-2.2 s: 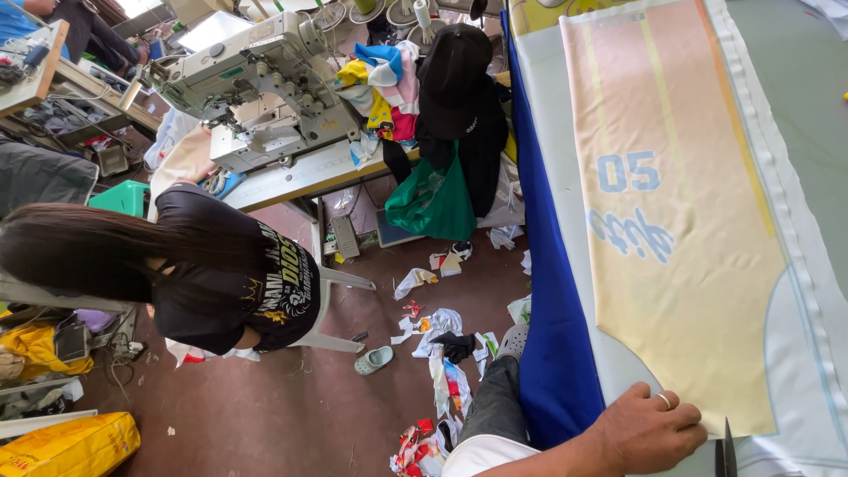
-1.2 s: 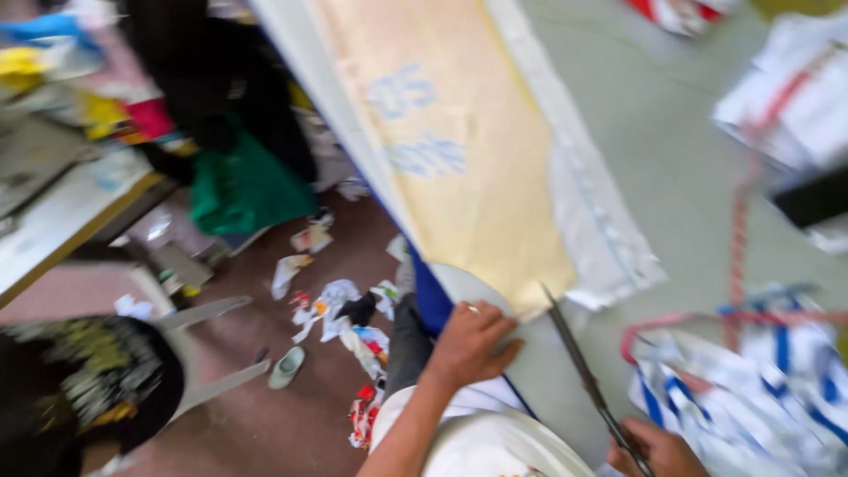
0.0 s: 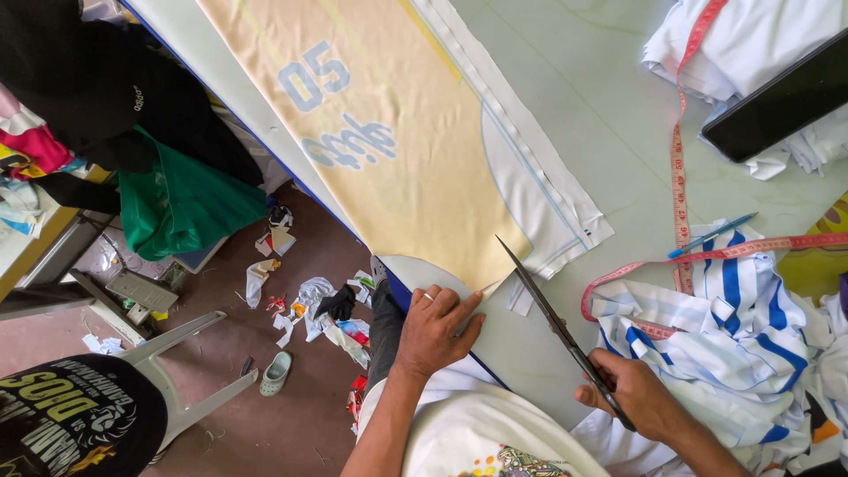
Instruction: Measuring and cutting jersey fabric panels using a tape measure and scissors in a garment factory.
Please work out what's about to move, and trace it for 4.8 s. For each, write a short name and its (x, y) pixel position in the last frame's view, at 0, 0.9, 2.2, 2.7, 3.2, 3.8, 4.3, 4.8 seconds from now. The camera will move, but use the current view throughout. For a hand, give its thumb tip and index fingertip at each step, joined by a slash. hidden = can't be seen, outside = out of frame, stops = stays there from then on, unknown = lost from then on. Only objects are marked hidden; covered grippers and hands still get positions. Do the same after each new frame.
peach and yellow jersey panel with 05 print: (378, 106) (379, 107) (372, 104) (370, 103) (364, 104) (325, 51) outside outside
large black tailor scissors: (563, 331) (554, 322) (533, 299) (523, 283) (504, 267) (469, 250) (436, 221) (420, 190)
left hand: (479, 310)/(480, 295) (479, 311)/(480, 296) (478, 311)/(478, 298) (477, 311)/(477, 298) (477, 314)/(476, 298) (454, 330)/(468, 309) (401, 131)/(410, 124) (419, 79)/(430, 63)
right hand: (570, 389)/(606, 390) (561, 377)/(601, 376) (534, 349)/(578, 354) (521, 332)/(557, 342) (496, 313)/(526, 329) (453, 289)/(481, 313) (407, 269)/(430, 294) (377, 230)/(392, 258)

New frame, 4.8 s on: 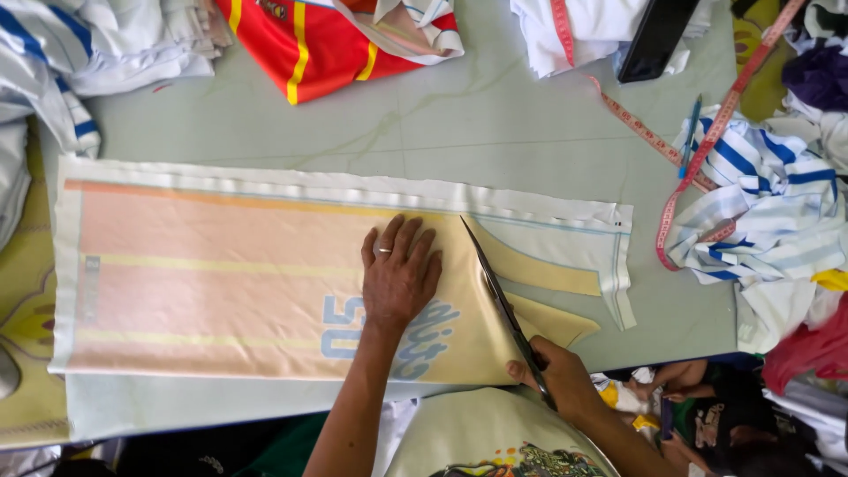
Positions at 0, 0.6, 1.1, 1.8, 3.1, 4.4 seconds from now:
peach and yellow jersey panel with 05 print: (298, 276) (287, 276) (315, 294) (328, 306) (335, 310) (351, 294)
large black tailor scissors: (506, 311) (481, 287) (481, 280) (674, 223) stops
pink tape measure: (696, 166) (696, 166) (696, 166) (696, 166) (696, 166) (707, 130)
left hand: (436, 252)/(430, 234) (435, 249)/(428, 228) (439, 253)/(428, 227) (437, 257)/(430, 234) (270, 319)/(235, 304) (319, 316)/(322, 304)
right hand: (507, 365)/(540, 373) (470, 334)/(503, 351) (459, 307)/(481, 331) (579, 317)/(592, 279) (597, 311)/(623, 282) (701, 151)/(698, 149)

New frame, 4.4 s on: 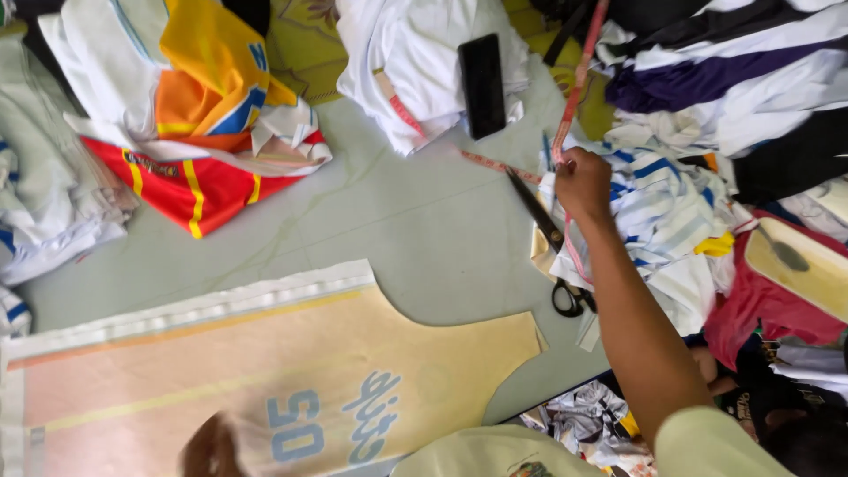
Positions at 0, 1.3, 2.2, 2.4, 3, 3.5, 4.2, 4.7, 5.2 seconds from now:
pink tape measure: (559, 152) (574, 334) (538, 330) (529, 321) (536, 322) (534, 323) stops
left hand: (242, 417)/(247, 404) (376, 352)/(377, 341) (406, 340)/(396, 317) stops
right hand: (562, 170)/(560, 169) (442, 394)/(451, 409) (489, 378)/(493, 386) (520, 350)/(520, 354) (541, 322)/(534, 323) (538, 322)/(538, 314) (539, 319)/(536, 309) (539, 317)/(533, 305) (536, 317)/(530, 303)

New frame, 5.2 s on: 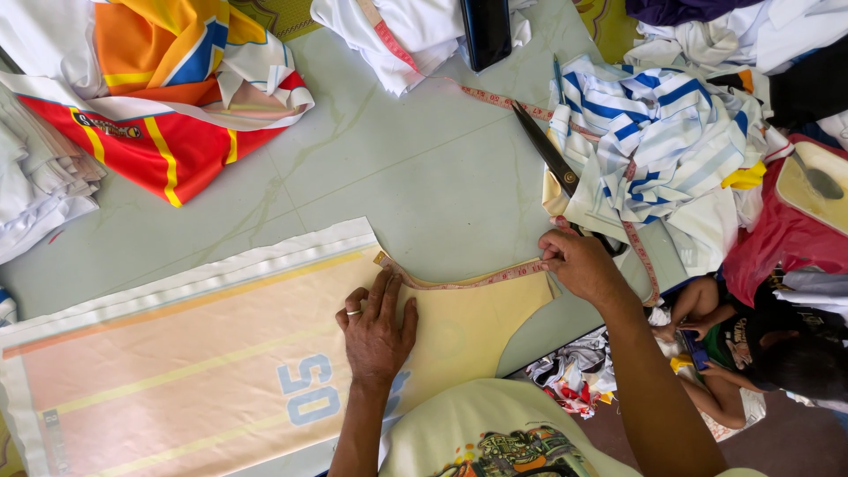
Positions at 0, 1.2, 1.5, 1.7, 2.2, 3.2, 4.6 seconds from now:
large black tailor scissors: (567, 178) (567, 178) (567, 178) (567, 178) (567, 178) (567, 178) (527, 236)
pink tape measure: (539, 266) (538, 265) (538, 266) (538, 266) (597, 175) (565, 212) (565, 212)
curved white and yellow fabric offcut: (562, 199) (562, 199) (562, 199) (562, 199) (562, 199) (562, 199) (519, 207)
left hand: (408, 299)/(399, 277) (408, 299)/(399, 277) (407, 300)/(398, 277) (407, 300)/(398, 278) (401, 306)/(386, 284) (169, 474)/outside (165, 468)/(134, 474)
right hand: (544, 266)/(538, 252) (545, 266)/(540, 252) (545, 266)/(539, 252) (544, 266)/(539, 252) (649, 143)/(668, 126) (536, 281)/(539, 271) (574, 280)/(580, 257)

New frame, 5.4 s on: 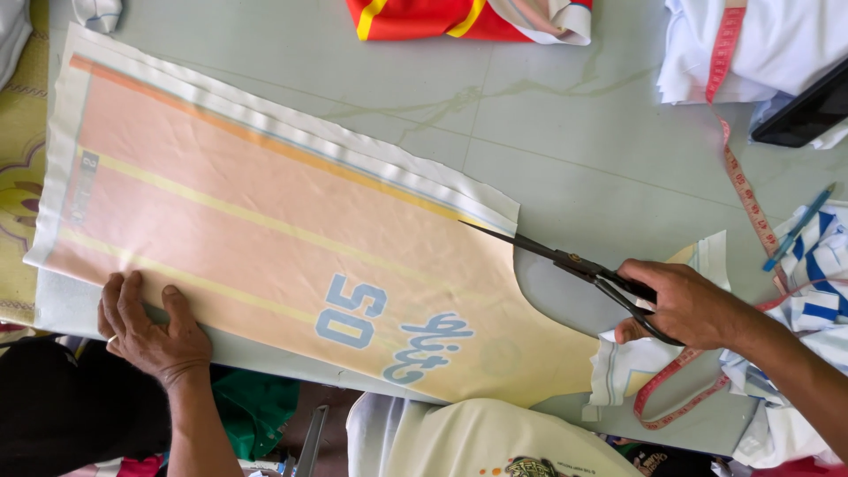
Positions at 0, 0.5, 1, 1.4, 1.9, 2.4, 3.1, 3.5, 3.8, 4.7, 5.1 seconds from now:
large black tailor scissors: (576, 265) (557, 252) (518, 234) (493, 221) (441, 207) (391, 181) (333, 159) (263, 130) (234, 120) (141, 80) (120, 71)
left hand: (171, 291)/(140, 275) (170, 291)/(139, 274) (171, 289)/(138, 272) (167, 285)/(131, 271) (152, 162)/(111, 125) (168, 130)/(126, 88) (167, 133)/(121, 91) (174, 137)/(116, 92) (175, 135)/(110, 90) stops
right hand: (608, 340)/(630, 304) (585, 323)/(617, 286) (540, 303)/(584, 270) (518, 288)/(564, 255) (466, 277)/(509, 243) (419, 258)/(463, 222) (368, 230)/(415, 198) (295, 206)/(354, 174) (266, 198)/(333, 167) (181, 154)/(247, 140) (166, 146)/(225, 124)

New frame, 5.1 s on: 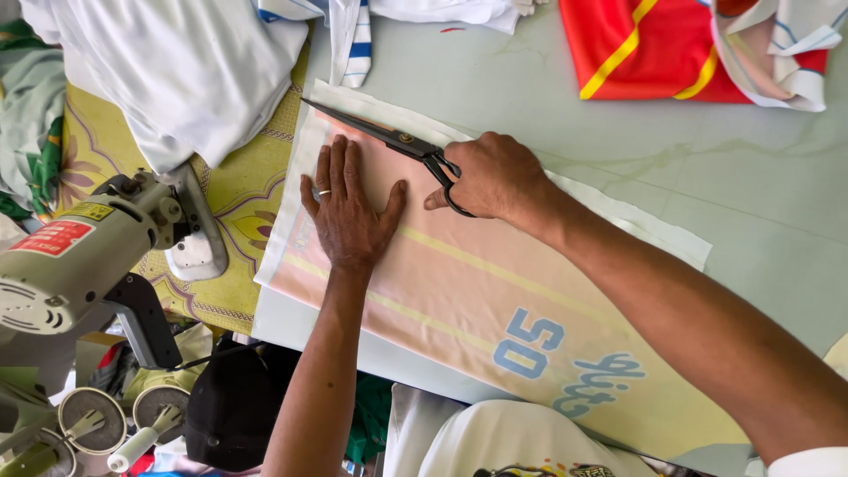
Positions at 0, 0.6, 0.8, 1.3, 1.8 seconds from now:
large black tailor scissors: (404, 142) (563, 271) (707, 367) outside outside
curved white and yellow fabric offcut: (839, 415) (839, 415) (839, 415) (839, 415) outside
long white fabric strip: (517, 166) (556, 188) (599, 199) (823, 318) outside
left hand: (400, 184)/(352, 142) (403, 191)/(363, 140) (496, 215)/(474, 160) (732, 273)/(736, 233) (816, 459)/outside
right hand: (425, 204)/(464, 182) (545, 334)/(597, 336) (663, 405)/(699, 432) outside outside

